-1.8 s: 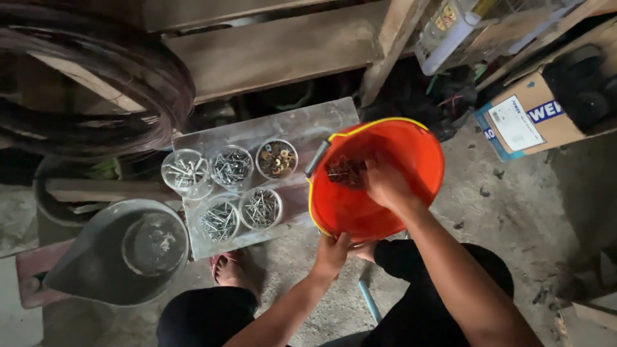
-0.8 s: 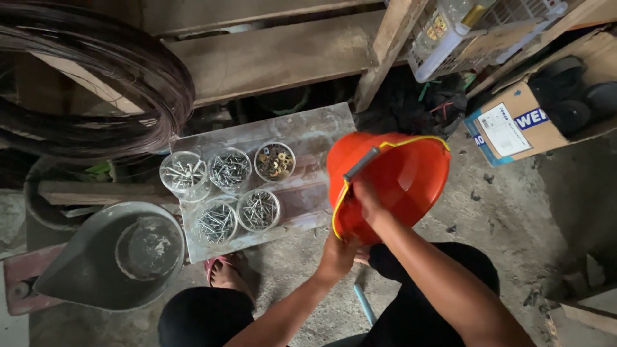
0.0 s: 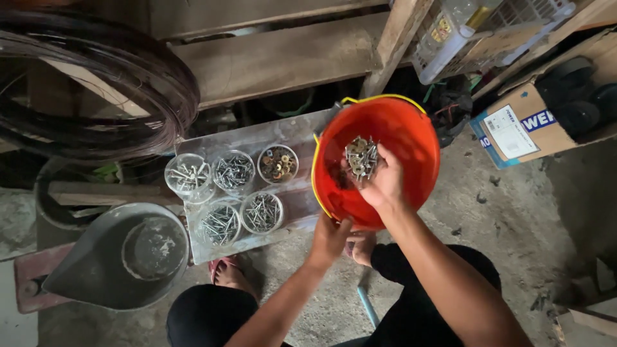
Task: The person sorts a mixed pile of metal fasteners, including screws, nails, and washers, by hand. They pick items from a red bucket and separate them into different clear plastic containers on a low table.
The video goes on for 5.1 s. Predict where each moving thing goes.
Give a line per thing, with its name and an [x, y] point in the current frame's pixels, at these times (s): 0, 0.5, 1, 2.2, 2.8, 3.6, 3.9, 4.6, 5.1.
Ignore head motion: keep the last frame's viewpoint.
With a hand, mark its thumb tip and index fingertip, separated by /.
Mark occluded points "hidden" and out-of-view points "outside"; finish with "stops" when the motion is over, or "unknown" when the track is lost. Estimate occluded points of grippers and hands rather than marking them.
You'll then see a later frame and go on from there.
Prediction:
red bucket with yellow handle: [376, 162] [370, 147] stops
handful of mixed screws and washers: [361, 158] [377, 148] [380, 144] [380, 154] [373, 156] [365, 159] [363, 158] [345, 149] [256, 174]
few leftover screws and a washer: hidden hidden hidden hidden hidden [393, 130] [395, 129] [391, 136] [352, 138]
left hand: [357, 219]/[351, 206] [343, 187]/[323, 177] [364, 207]/[369, 222] [351, 142]/[364, 129] [355, 143]/[367, 127] [351, 143]/[361, 127] [347, 142]/[356, 127] [327, 134]/[334, 118] [234, 163]/[235, 146]
right hand: [379, 144]/[363, 142] [397, 132]/[382, 128] [400, 131]/[387, 125] [405, 132]/[396, 118] [409, 125]/[403, 104] [413, 119]/[405, 102] [407, 122]/[404, 107] [398, 133]/[397, 116] [352, 141]/[348, 124]

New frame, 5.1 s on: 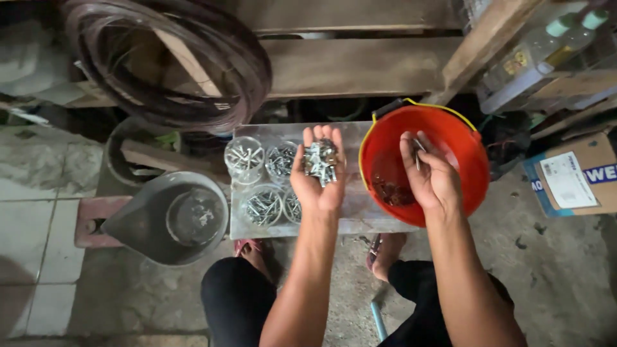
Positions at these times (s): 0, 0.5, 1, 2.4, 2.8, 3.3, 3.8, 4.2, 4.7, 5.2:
handful of mixed screws and washers: [320, 161] [231, 185] [208, 190] [211, 193] [213, 191] [214, 192] [214, 192] [213, 192] [216, 192] [223, 189]
few leftover screws and a washer: [418, 150] [342, 169] [335, 169] [319, 183] [317, 187] [323, 179] [300, 190] [294, 188] [330, 173] [363, 159]
left hand: [303, 145]/[307, 130] [211, 175]/[213, 159] [185, 178]/[185, 162] [187, 179]/[188, 163] [187, 178]/[189, 162] [189, 178]/[191, 163] [188, 179]/[191, 163] [187, 179]/[190, 164] [191, 178]/[193, 163] [199, 175]/[201, 160]
right hand: [418, 152]/[418, 135] [344, 165]/[336, 150] [336, 169]/[327, 165] [322, 195]/[306, 168] [315, 193]/[300, 175] [323, 169]/[314, 155] [301, 176]/[292, 166] [304, 177]/[294, 168] [343, 171]/[329, 149] [369, 148]/[367, 134]

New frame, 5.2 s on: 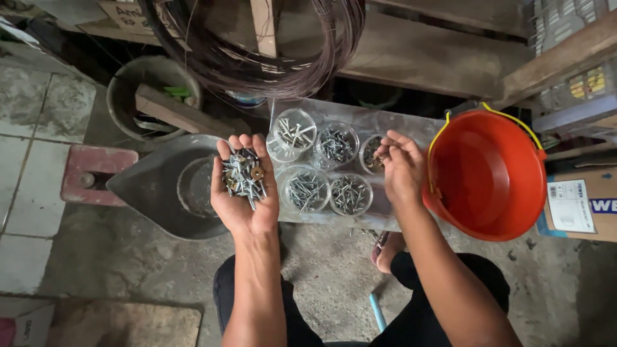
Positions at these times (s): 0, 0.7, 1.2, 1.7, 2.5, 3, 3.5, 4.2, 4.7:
handful of mixed screws and washers: [243, 175] [241, 176] [246, 175] [250, 175] [237, 179] [248, 183] [289, 189] [326, 194] [335, 192]
few leftover screws and a washer: [382, 157] [409, 152] [433, 148] [389, 170] [373, 178] hidden hidden hidden hidden
left hand: [219, 158]/[222, 141] [216, 157]/[221, 140] [222, 156]/[226, 141] [227, 156]/[230, 139] [212, 162]/[216, 145] [224, 163]/[230, 146] [267, 161]/[279, 148] [309, 169]/[325, 159] [318, 165]/[334, 156]
right hand: [390, 147]/[391, 133] [373, 157]/[370, 148] [453, 142]/[447, 130] [400, 173]/[386, 157] [377, 180]/[369, 168] [364, 197]/[358, 195] [352, 153]/[344, 143] [350, 202]/[345, 188] [351, 202]/[347, 200]

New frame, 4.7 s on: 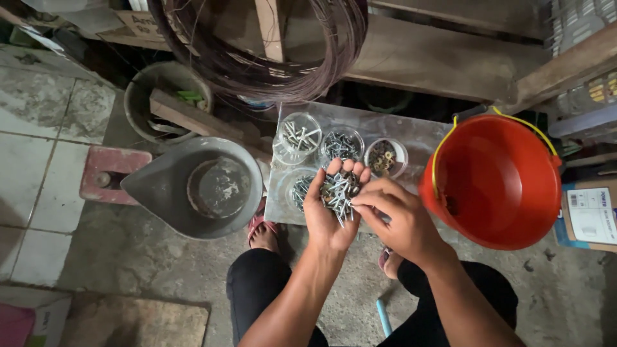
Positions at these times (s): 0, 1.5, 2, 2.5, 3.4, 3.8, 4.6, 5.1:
handful of mixed screws and washers: [340, 194] [338, 195] [339, 196] [325, 192] [324, 190] [330, 193] [334, 194] [322, 191]
long silver screw: hidden hidden hidden hidden hidden hidden [337, 185] [377, 164]
left hand: [324, 167]/[340, 159] [325, 169]/[340, 159] [326, 171]/[341, 163] [306, 166]/[321, 154] [306, 166]/[320, 155] [311, 168]/[327, 158] [317, 170]/[333, 160] [303, 163]/[316, 153]
right hand: [355, 204]/[352, 202] [350, 196]/[331, 191] [344, 195]/[334, 188] [409, 169]/[392, 141] [391, 155]/[385, 136] [347, 184]/[343, 169] [344, 183]/[340, 180] [395, 161]/[392, 155]

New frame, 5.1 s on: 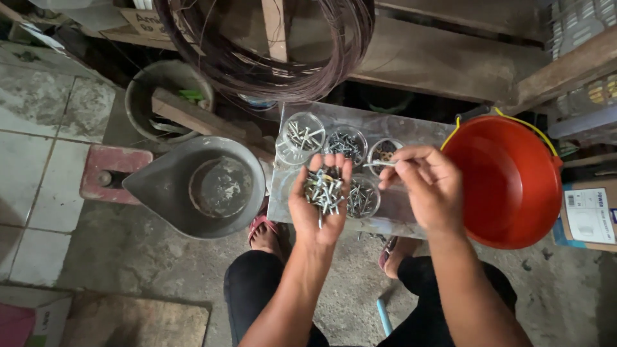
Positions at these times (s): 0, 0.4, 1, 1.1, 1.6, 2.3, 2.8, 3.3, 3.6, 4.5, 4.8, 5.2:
handful of mixed screws and washers: [324, 191] [301, 188] [279, 189] [279, 189] [280, 190] [324, 188] [326, 190] [324, 189] stops
long silver screw: [380, 164] [374, 190] [333, 193] [327, 190] hidden hidden hidden hidden hidden hidden hidden hidden
small bunch of silver screws: hidden hidden hidden hidden hidden hidden [339, 197] [346, 196] [361, 191] [346, 185] [340, 184] [357, 178]
left hand: [305, 163]/[319, 153] [282, 164]/[293, 152] [257, 166]/[267, 152] [256, 167]/[265, 153] [257, 168]/[268, 154] [306, 167]/[321, 155] [310, 166]/[325, 155] [308, 167]/[321, 156] stops
right hand: [398, 161]/[395, 155] [381, 192]/[378, 183] [343, 195]/[338, 190] [337, 190]/[333, 186] [367, 191]/[353, 183] [340, 210]/[337, 199] [350, 201]/[344, 197] [353, 196]/[348, 192] [368, 198]/[350, 185] [338, 196]/[336, 195] [349, 190]/[347, 188] [382, 190]/[372, 182]

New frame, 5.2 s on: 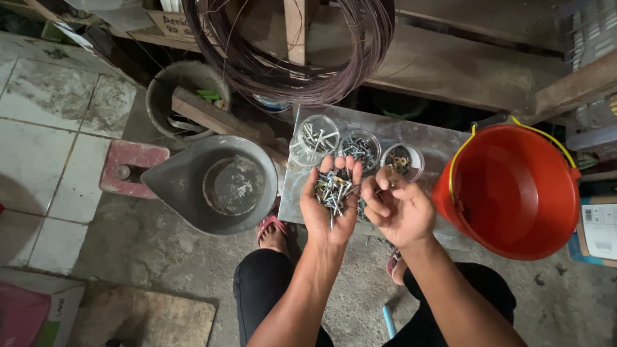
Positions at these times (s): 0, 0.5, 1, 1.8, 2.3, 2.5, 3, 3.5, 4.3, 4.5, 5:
handful of mixed screws and washers: [334, 191] [333, 192] [328, 191] [316, 190] [315, 191] [317, 192] [326, 189] [327, 190] stops
small bunch of silver screws: [371, 181] [392, 176] [412, 170] [382, 148] hidden hidden hidden hidden hidden hidden hidden
pale silver screw: hidden hidden hidden hidden hidden hidden hidden [335, 187] [345, 195] stops
left hand: [317, 168]/[331, 157] [317, 169]/[331, 159] [311, 168]/[324, 158] [298, 168]/[310, 158] [296, 168]/[310, 158] [299, 168]/[312, 158] [312, 171]/[326, 160] [313, 167]/[327, 158] stops
right hand: [395, 194]/[385, 186] [357, 194]/[353, 186] [417, 174]/[406, 170] [416, 130]/[381, 126] [391, 133]/[361, 127] [378, 139]/[367, 127] [326, 215]/[322, 198] [342, 195]/[335, 187] [353, 190]/[351, 179] stops

